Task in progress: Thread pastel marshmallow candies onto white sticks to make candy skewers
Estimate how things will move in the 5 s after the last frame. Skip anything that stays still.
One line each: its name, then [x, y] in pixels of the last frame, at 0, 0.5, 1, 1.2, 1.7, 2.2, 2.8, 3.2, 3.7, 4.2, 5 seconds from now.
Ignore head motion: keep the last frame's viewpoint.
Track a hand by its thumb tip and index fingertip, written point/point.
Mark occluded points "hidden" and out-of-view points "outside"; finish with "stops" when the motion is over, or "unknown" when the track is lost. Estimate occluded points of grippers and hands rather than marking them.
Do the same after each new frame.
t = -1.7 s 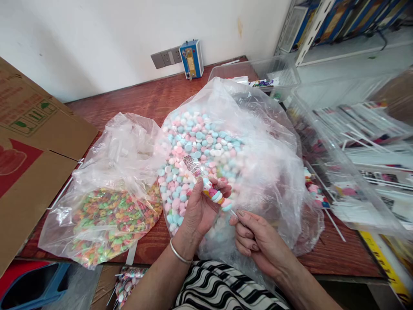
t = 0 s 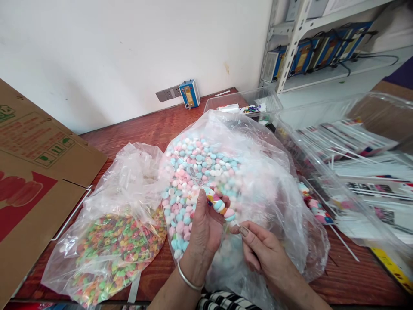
candy skewer in clear wrapper: [215, 203] [215, 205] [218, 204] [216, 206] [216, 206] [221, 208] [217, 207] [221, 207] [219, 210] [219, 211] [223, 202]
left hand: [204, 189]/[213, 190] [211, 192]/[218, 195] [200, 191]/[210, 181] [205, 186]/[207, 182] [208, 188]/[212, 193] [218, 192]/[225, 199] [209, 183]/[212, 185] [218, 191]/[224, 194] [211, 186]/[216, 190] [212, 190]/[216, 192] [232, 200]/[233, 199]
right hand: [240, 225]/[230, 231] [240, 228]/[239, 240] [242, 226]/[240, 236] [243, 224]/[239, 235] [244, 238]/[237, 231] [239, 224]/[237, 238] [242, 233]/[239, 228] [235, 223]/[235, 233] [239, 230]/[238, 240] [235, 224]/[232, 241] [239, 227]/[235, 238]

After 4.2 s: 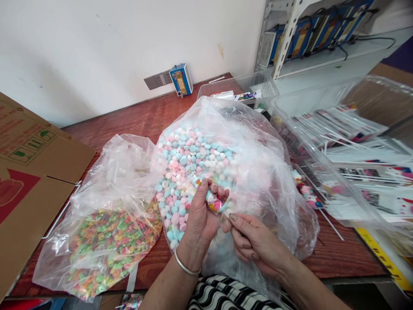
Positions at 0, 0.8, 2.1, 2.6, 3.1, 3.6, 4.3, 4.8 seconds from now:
candy skewer in clear wrapper: [213, 201] [217, 193] [215, 186] [212, 195] [212, 209] [251, 218] [254, 216] [246, 204]
left hand: [206, 181]/[210, 183] [226, 191]/[228, 189] [230, 199]/[236, 202] [223, 209]/[224, 208] [224, 228]/[221, 229] [263, 238]/[258, 239] [235, 217]/[244, 222] [231, 214]/[238, 208]
right hand: [230, 214]/[227, 230] [233, 216]/[230, 227] [232, 199]/[230, 210] [226, 213]/[228, 229] [231, 240]/[230, 248] [330, 245]/[323, 241] [270, 224]/[270, 233] [239, 219]/[239, 228]

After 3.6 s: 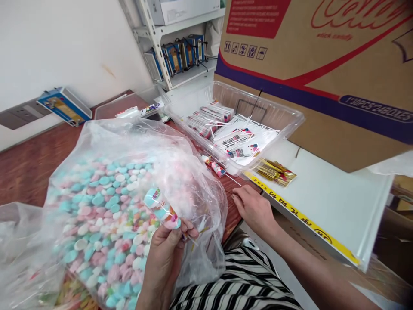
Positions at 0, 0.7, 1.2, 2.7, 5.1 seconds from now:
candy skewer in clear wrapper: [170, 217] [178, 212] [169, 206] [154, 199] hidden
left hand: [181, 227]/[183, 230] [166, 224]/[177, 221] [159, 224]/[164, 214] [155, 223]/[161, 210] outside
right hand: [236, 194]/[234, 194] [186, 211]/[192, 217] [166, 224]/[172, 231] [156, 222]/[162, 215] unknown

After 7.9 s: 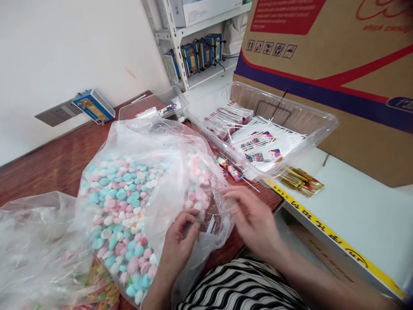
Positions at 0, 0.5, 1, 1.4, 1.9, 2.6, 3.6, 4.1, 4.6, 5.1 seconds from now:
large plastic bag of pastel marshmallows: [152, 209] [164, 206] [159, 204] [167, 203] [175, 204] [180, 185] [127, 215] stops
plastic bag of colorful ring candies: [48, 258] [48, 258] [48, 258] [48, 258] [48, 258] [48, 258] outside outside outside outside
gold twist tie: [196, 231] [164, 225] hidden hidden hidden hidden hidden hidden hidden hidden
left hand: [197, 222]/[198, 228] [166, 221]/[166, 221] [250, 230]/[254, 232] [228, 213]/[229, 211] [99, 260]/[85, 239] [158, 222]/[155, 211] outside outside outside/[35, 293] outside/[51, 295]
right hand: [229, 205]/[221, 203] [241, 193]/[235, 184] [220, 186]/[210, 178] [219, 182]/[214, 171] [220, 181]/[219, 169] [177, 210]/[170, 202] outside outside outside [83, 290]/[85, 295]

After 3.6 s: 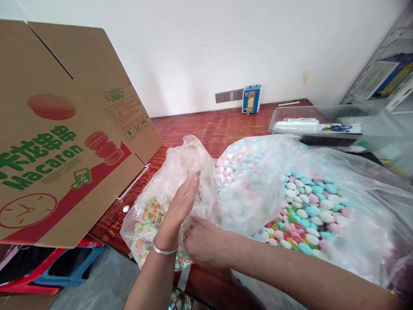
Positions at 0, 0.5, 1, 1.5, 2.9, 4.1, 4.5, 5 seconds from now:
large plastic bag of pastel marshmallows: [310, 220] [310, 220] [310, 220] [310, 220] [310, 220] [318, 227] [301, 205] [301, 205]
plastic bag of colorful ring candies: [169, 202] [168, 211] [170, 210] [174, 209] [178, 208] [215, 218] [195, 212] [183, 217]
left hand: [197, 177]/[201, 171] [187, 234]/[188, 233] [191, 202]/[192, 190] [192, 211]/[194, 199] [196, 212]/[199, 207] [219, 220]/[220, 210] [201, 227]/[202, 227] [198, 227]/[202, 225]
right hand: [194, 252]/[194, 254] [192, 221]/[188, 217] [200, 247]/[198, 248] [206, 214]/[203, 217] [193, 201]/[193, 197] [308, 234]/[317, 250] [209, 210]/[210, 223] [210, 247]/[217, 249]

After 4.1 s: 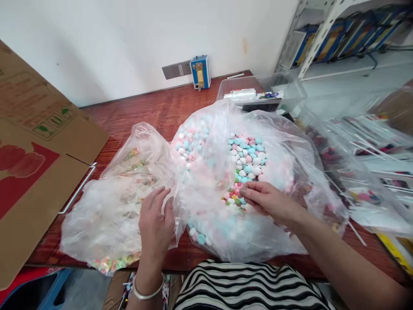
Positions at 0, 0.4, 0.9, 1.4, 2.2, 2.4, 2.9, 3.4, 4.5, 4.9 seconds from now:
large plastic bag of pastel marshmallows: [248, 181] [238, 167] stops
plastic bag of colorful ring candies: [126, 204] [114, 204] [126, 210] [118, 208] [117, 199] [125, 198] [128, 193] [131, 206] stops
handful of colorful ring candies: hidden hidden hidden hidden hidden hidden hidden [149, 188] [139, 188] [139, 192]
left hand: [169, 200]/[170, 191] [159, 211]/[162, 211] [156, 213]/[161, 209] [112, 184]/[115, 182] [127, 186]/[131, 180] [137, 199]/[140, 199] [142, 178]/[134, 175] [146, 185]/[144, 186] [134, 168]/[140, 169] [137, 170]/[144, 173]
right hand: [239, 189]/[246, 198] [152, 195]/[156, 207] [172, 225]/[180, 224] [177, 222]/[172, 223] [153, 209]/[143, 194] [154, 202]/[144, 190] [150, 187]/[146, 173] [156, 195]/[144, 182] [141, 191]/[132, 172] [143, 198]/[130, 177]

